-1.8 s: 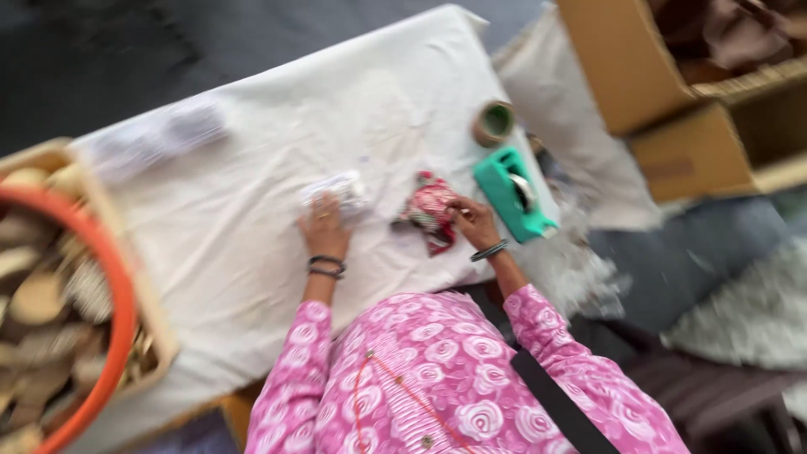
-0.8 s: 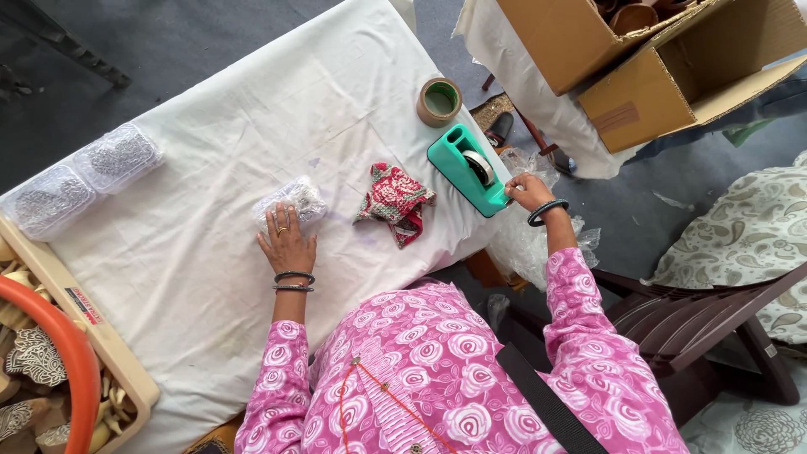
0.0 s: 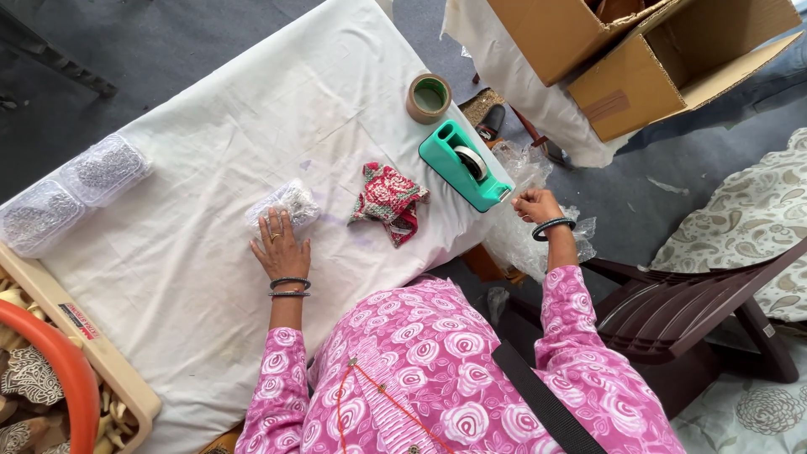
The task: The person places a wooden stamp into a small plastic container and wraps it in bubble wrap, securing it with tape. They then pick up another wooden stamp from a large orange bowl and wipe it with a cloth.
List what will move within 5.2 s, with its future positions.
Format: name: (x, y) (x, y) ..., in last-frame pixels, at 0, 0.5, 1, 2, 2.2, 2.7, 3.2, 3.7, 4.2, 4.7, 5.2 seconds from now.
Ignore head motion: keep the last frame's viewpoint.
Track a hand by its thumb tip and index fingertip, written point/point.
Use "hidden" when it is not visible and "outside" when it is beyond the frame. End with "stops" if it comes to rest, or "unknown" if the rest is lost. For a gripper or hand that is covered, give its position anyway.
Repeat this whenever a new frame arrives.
clear plastic container with stamp inside: (284, 209) (284, 209) (284, 209) (284, 209) (281, 202) (294, 201) (283, 203) (286, 210) (288, 212) (282, 232) (259, 250)
strip of clear tape: (509, 198) (422, 197) (311, 195) (284, 194) (285, 190) hidden hidden hidden hidden hidden hidden
left hand: (307, 240)/(284, 211) (309, 240)/(281, 210) (306, 231)/(278, 202) (312, 234)/(275, 204) (306, 237)/(281, 205) (308, 230)/(284, 208) (234, 219)/(246, 214) (277, 229)/(262, 232) (281, 230)/(260, 232) (265, 250)/(260, 241) (247, 270)/(241, 261)
right hand: (512, 199)/(514, 203) (533, 201)/(539, 198) (313, 195)/(322, 192) (284, 199)/(292, 190) (282, 205)/(296, 173) (312, 176)/(328, 162) (319, 200)/(298, 177) (307, 205)/(313, 186) (305, 211)/(310, 203) (297, 219)/(296, 217) (279, 232)/(284, 232)

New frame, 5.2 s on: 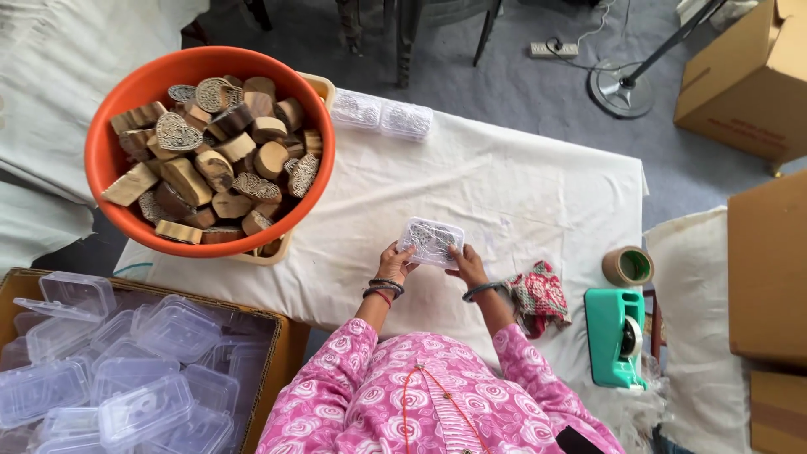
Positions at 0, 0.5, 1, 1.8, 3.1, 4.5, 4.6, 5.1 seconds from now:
clear plastic container with stamp inside: (431, 242) (433, 209) (465, 139) (457, 132) stops
red patterned cloth: (538, 298) (538, 298) (538, 298) (538, 298) (538, 298) (538, 298) (538, 298) (523, 292)
heart-shaped carved wooden stamp: (178, 132) (178, 132) (178, 132) (178, 132) (178, 132) (161, 154) (267, 179) (445, 247)
left hand: (414, 246)/(412, 238) (386, 227)/(392, 230) (380, 256)/(390, 262) (379, 258)/(389, 266) (379, 252)/(387, 257) (206, 146)/(150, 139) (297, 185)/(259, 157) (458, 263)/(449, 234)
right hand: (451, 245)/(449, 248) (453, 219)/(450, 224) (484, 153)/(485, 158) (472, 149)/(483, 151) (441, 223)/(444, 207) (504, 277)/(509, 267) (505, 276)/(509, 264) (506, 306)/(535, 283)

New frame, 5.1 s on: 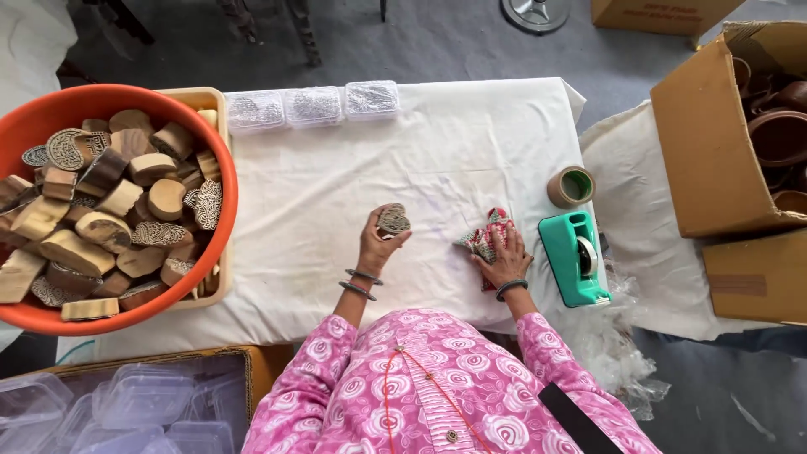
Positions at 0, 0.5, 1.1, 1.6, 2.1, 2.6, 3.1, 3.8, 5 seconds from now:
red patterned cloth: (488, 236) (489, 231) (426, 226) (425, 222) (437, 236) (424, 230) (448, 234) (430, 237) (437, 238)
heart-shaped carved wooden stamp: (392, 221) (400, 218) (413, 225) (413, 230) (412, 221) (414, 225) (413, 224) (414, 218) (420, 222)
left hand: (409, 232)/(393, 206) (411, 230)/(400, 205) (422, 232)/(414, 207) (426, 237)/(413, 209) (430, 235)/(409, 206) (431, 239)/(422, 213) (429, 239)/(414, 210) (409, 210)/(418, 209) (415, 222)/(422, 218)
right hand: (472, 257)/(493, 226) (497, 223)/(497, 209) (422, 241)/(423, 224) (429, 234)/(425, 216) (441, 242)/(437, 224) (427, 247)/(423, 228) (449, 248)/(445, 228) (435, 248)/(432, 228) (428, 236)/(435, 211)

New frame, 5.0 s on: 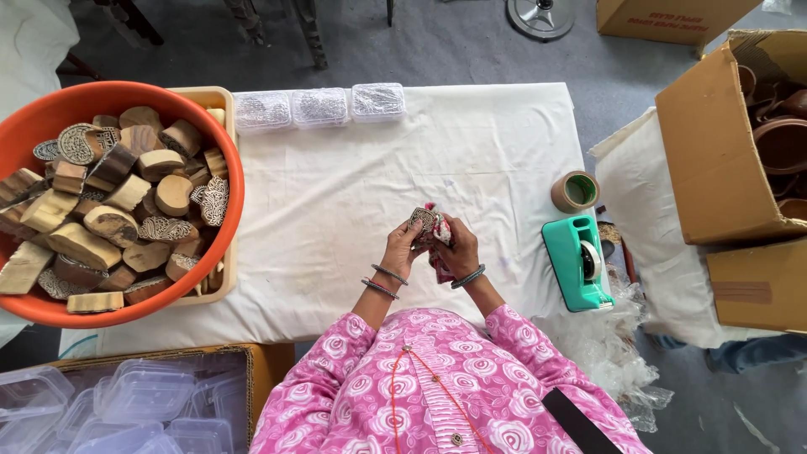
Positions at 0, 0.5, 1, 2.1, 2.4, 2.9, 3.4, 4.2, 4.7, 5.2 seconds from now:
red patterned cloth: (440, 240) (434, 230) (422, 225) (441, 226) (433, 225) (429, 219) (448, 225) (438, 244) (438, 233) (429, 226)
heart-shaped carved wooden stamp: (424, 223) (415, 230) (412, 234) (416, 210) (415, 197) (413, 205) (429, 208) (421, 213) (426, 208) (413, 203)
left hand: (419, 222)/(426, 219) (424, 237)/(415, 226) (417, 232)/(414, 223) (413, 203)/(417, 201) (412, 199)/(406, 196) (419, 205)/(417, 196) (426, 210)/(423, 191) (418, 205)/(424, 201) (425, 206)/(432, 201) (392, 195)/(413, 197)
right hand: (432, 237)/(439, 212) (439, 232)/(433, 212) (437, 246)/(419, 227) (430, 224)/(428, 198) (438, 221)/(433, 197) (429, 229)/(430, 198) (456, 218)/(455, 198) (437, 226)/(443, 211) (435, 237)/(439, 205) (438, 246)/(425, 226)

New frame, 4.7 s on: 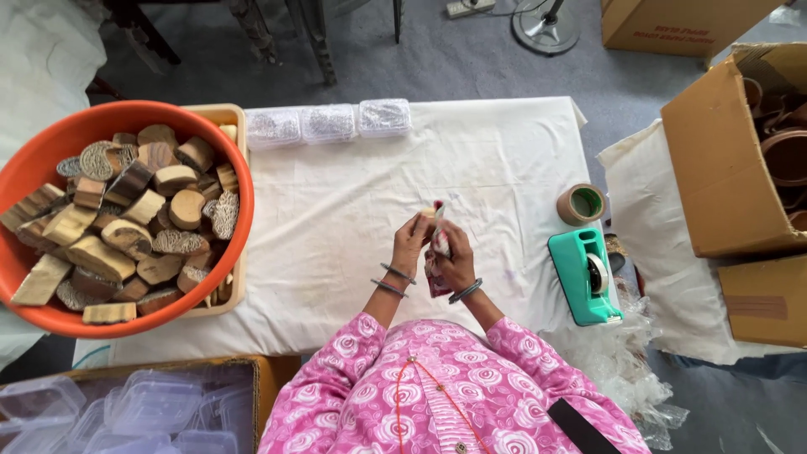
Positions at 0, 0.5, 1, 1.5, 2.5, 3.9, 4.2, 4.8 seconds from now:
red patterned cloth: (439, 246) (429, 239) (431, 224) (437, 242) (447, 256) (460, 248) (440, 253) (446, 249)
heart-shaped carved wooden stamp: (426, 221) (414, 217) (416, 227) (415, 226) (433, 237) (423, 230) stops
left hand: (425, 219)/(433, 214) (393, 210)/(413, 210) (430, 235)/(416, 212) (409, 225)/(419, 217) (428, 239)/(431, 228) (421, 236)/(414, 226) (420, 235)/(419, 226) (419, 230)/(422, 227)
right hand: (436, 250)/(439, 218) (439, 258)/(426, 239) (442, 241)/(429, 222) (442, 252)/(435, 233) (453, 240)/(448, 214) (460, 240)/(451, 219) (442, 242)/(435, 215) (437, 244)/(438, 217)

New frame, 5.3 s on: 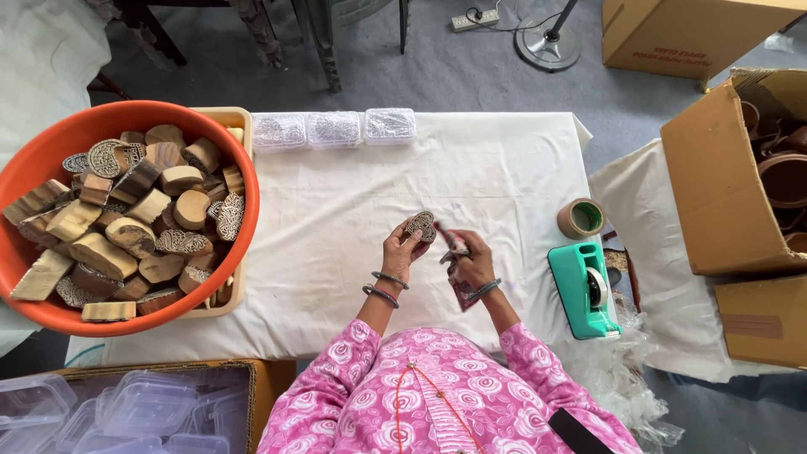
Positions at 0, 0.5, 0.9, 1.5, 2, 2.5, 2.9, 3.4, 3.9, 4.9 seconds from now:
red patterned cloth: (455, 259) (433, 237) (431, 237) (444, 264) (442, 258) (428, 240) (448, 263) (437, 268) (432, 261) (448, 260)
left hand: (420, 233)/(416, 219) (436, 251)/(421, 220) (429, 243)/(420, 218) (438, 246)/(426, 213) (439, 246)/(424, 213) (431, 245)/(426, 220) (431, 239)/(429, 217) (426, 233)/(421, 215) (421, 226)/(412, 231) (422, 227)/(419, 223)
right hand: (462, 258)/(448, 233) (445, 258)/(425, 234) (442, 259)/(423, 237) (447, 249)/(441, 223) (443, 253)/(437, 230) (439, 262)/(422, 241) (447, 246)/(445, 226) (432, 248)/(441, 225) (429, 255)/(438, 226) (444, 247)/(449, 228)

